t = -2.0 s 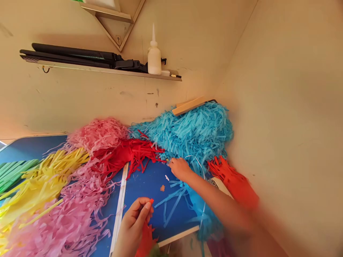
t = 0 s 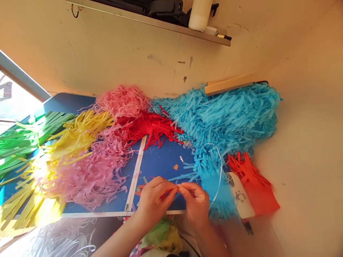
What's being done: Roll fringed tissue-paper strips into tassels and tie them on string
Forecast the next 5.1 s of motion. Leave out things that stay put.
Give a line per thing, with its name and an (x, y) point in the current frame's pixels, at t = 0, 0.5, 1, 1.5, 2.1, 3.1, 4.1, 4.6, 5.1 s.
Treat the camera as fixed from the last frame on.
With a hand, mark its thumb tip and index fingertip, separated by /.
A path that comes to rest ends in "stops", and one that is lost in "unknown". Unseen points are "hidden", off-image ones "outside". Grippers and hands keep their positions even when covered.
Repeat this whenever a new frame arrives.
orange tissue-paper tassel: (167, 193) (167, 195) (166, 194) (168, 193) (168, 194) (165, 193) (165, 195) (167, 205) (165, 206)
white string: (221, 168) (221, 168) (221, 168) (221, 168) (221, 168) (221, 168) (221, 178) (220, 184) (215, 197)
left hand: (175, 187)/(178, 191) (177, 190)/(174, 195) (175, 190)/(178, 194) (178, 190)/(177, 190) (175, 190)/(177, 193) (171, 188)/(176, 191) (172, 188)/(173, 190) (170, 183)/(170, 180) (168, 182)/(168, 179)
right hand: (180, 188)/(180, 186) (183, 189)/(179, 189) (181, 191)/(179, 188) (182, 189)/(179, 191) (183, 190)/(179, 191) (181, 190)/(177, 191) (205, 144)/(204, 149) (209, 144)/(204, 142) (217, 164)/(212, 157)

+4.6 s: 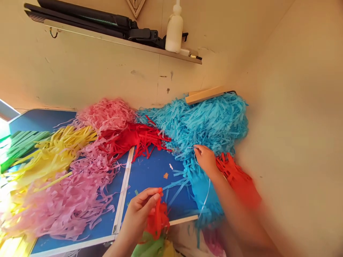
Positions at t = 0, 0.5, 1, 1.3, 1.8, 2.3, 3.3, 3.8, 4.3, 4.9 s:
orange tissue-paper tassel: (158, 217) (155, 218) (154, 218) (155, 220) (156, 222) (158, 217) (149, 232) (149, 226) (160, 249) (154, 232)
white string: (208, 187) (204, 200) (203, 203) (168, 197) (165, 203) (168, 202) (158, 214) (164, 190) (172, 196) (164, 207)
left hand: (159, 193)/(160, 190) (157, 192)/(158, 190) (157, 193)/(157, 191) (160, 197)/(159, 197) (161, 200)/(161, 200) (165, 209)/(164, 201) (151, 203)/(151, 202) (155, 201)/(152, 200) (170, 221)/(169, 227) (161, 203)/(159, 201)
right hand: (195, 149)/(191, 148) (203, 167)/(198, 161) (200, 180)/(195, 172) (168, 197)/(167, 203) (167, 206)/(167, 213) (170, 203)/(169, 210) (164, 212)/(162, 216) (168, 195)/(166, 200) (173, 192)/(169, 200) (166, 211)/(165, 218)

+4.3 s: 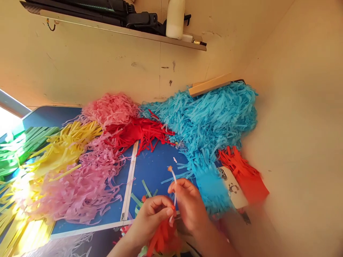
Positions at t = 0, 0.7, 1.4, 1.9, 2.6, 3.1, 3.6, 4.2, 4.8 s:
orange tissue-paper tassel: (163, 236) (158, 220) (160, 222) (167, 208) (155, 239) stops
white string: (175, 187) (168, 197) (169, 204) (174, 192) (219, 185) (214, 180) (206, 173) (164, 180) (173, 175)
blue tissue-paper tassel: hidden hidden hidden hidden (197, 138) (192, 134) (173, 173) (152, 209) (156, 206)
left hand: (174, 210)/(173, 216) (165, 194)/(163, 192) (168, 198)/(166, 198) (170, 199)/(167, 191) (198, 136)/(199, 135) (196, 131)/(195, 130) (176, 165)/(179, 163) (159, 184)/(158, 187) (164, 185)/(163, 186)
right hand: (176, 183)/(172, 191) (170, 201)/(169, 208) (169, 200)/(168, 195) (180, 191)/(176, 196) (226, 186)/(220, 196) (221, 181)/(217, 192) (210, 176)/(206, 185) (162, 184)/(162, 189) (172, 182)/(169, 188)

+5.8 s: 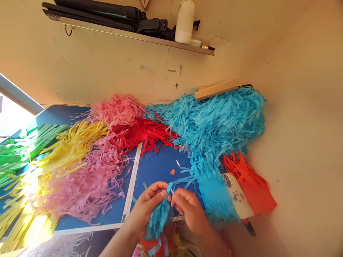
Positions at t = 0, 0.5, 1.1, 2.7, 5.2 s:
white string: (173, 192) (170, 196) (172, 206) hidden hidden
blue tissue-paper tassel: (159, 216) (163, 222) (164, 224) hidden (165, 204)
left hand: (167, 191)/(168, 187) (171, 197)/(171, 189) (170, 206)/(167, 187) (194, 216)/(205, 209) (153, 196)/(157, 188)
right hand: (173, 194)/(173, 208) (173, 198)/(173, 202) (174, 203)/(170, 203) (252, 208)/(246, 218) unknown

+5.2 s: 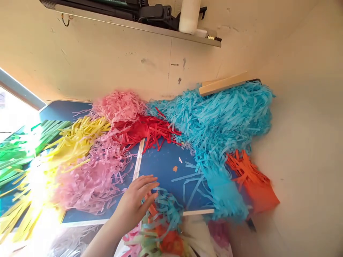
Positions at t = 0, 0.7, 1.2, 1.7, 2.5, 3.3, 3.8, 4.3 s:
left hand: (156, 192)/(159, 183) (146, 136)/(145, 133) (139, 138)/(137, 139) (137, 133)/(136, 135) (143, 133)/(142, 134) (144, 133)/(145, 132) (143, 132)/(145, 131) (142, 129)/(144, 126)

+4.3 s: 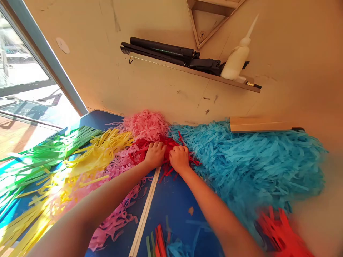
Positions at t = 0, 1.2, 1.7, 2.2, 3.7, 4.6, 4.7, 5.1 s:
red fringed tissue-paper strip: (167, 148) (147, 126) (170, 170) (188, 194) (182, 202) (174, 207) stops
left hand: (164, 153)/(166, 149) (134, 110)/(132, 96) (164, 171)/(177, 162) (175, 219)/(182, 217) (167, 212)/(172, 210) (166, 203)/(164, 205) (166, 200)/(163, 202) (166, 197)/(162, 199)
right hand: (169, 154)/(169, 155) (162, 170)/(164, 160) (158, 194)/(154, 182) unknown

